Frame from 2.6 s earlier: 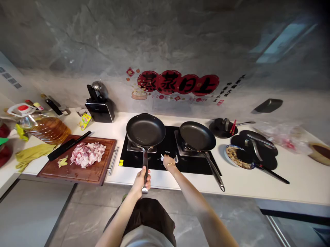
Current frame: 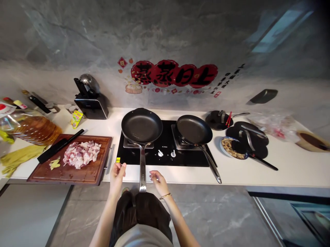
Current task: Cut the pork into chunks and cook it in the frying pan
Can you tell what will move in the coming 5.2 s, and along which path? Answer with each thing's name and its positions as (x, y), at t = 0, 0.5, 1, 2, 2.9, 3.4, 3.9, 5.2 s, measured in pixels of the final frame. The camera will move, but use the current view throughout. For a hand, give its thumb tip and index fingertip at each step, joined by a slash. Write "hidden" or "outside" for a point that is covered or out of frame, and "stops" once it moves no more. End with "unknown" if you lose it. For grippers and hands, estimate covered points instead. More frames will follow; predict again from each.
left hand: (125, 164)/(120, 171) (126, 162)/(118, 173) (114, 168)/(109, 180) unknown
right hand: (152, 175)/(150, 174) (149, 171)/(150, 162) (107, 186)/(108, 168) (36, 221)/(44, 198) (69, 206)/(76, 181) (62, 214)/(68, 185) (76, 191)/(75, 181) (72, 207)/(78, 188)

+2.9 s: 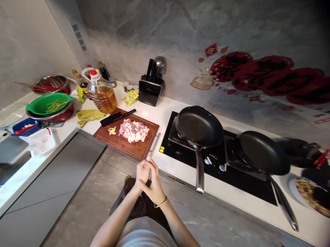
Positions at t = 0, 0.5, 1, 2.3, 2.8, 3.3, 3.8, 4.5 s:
right hand: (140, 181)/(147, 163) (140, 187)/(142, 164) (149, 172)/(147, 163) (145, 184)/(149, 170) (168, 183)/(164, 177) (168, 213)/(176, 182) (220, 174)/(219, 170) (213, 166)/(208, 164)

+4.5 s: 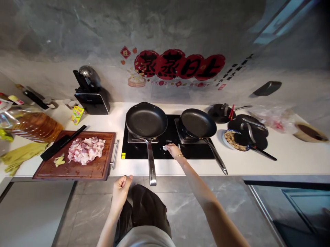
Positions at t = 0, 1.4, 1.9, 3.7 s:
silver stove knob: (165, 148) (160, 155) (160, 155) (164, 147)
right hand: (167, 147)/(164, 147) (102, 243)/outside (95, 240)/outside (165, 144)/(167, 152)

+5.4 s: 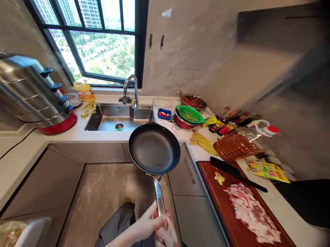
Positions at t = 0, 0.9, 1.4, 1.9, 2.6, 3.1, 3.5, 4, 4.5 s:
large black frying pan with steel handle: (154, 149) (127, 122) (128, 126) stops
left hand: (169, 220)/(168, 213) (136, 131)/(136, 135) (131, 131)/(133, 138) (131, 133)/(130, 140) (131, 135)/(130, 142) stops
right hand: (153, 213)/(153, 204) (129, 134)/(130, 138) (125, 140)/(124, 143) (144, 105)/(143, 103) (142, 111)/(141, 107) stops

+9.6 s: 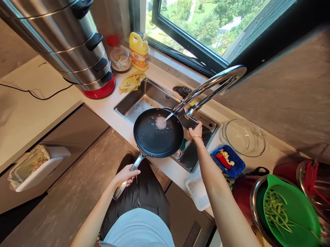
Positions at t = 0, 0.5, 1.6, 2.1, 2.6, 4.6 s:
right hand: (190, 129)/(197, 122) (192, 124)/(192, 124) stops

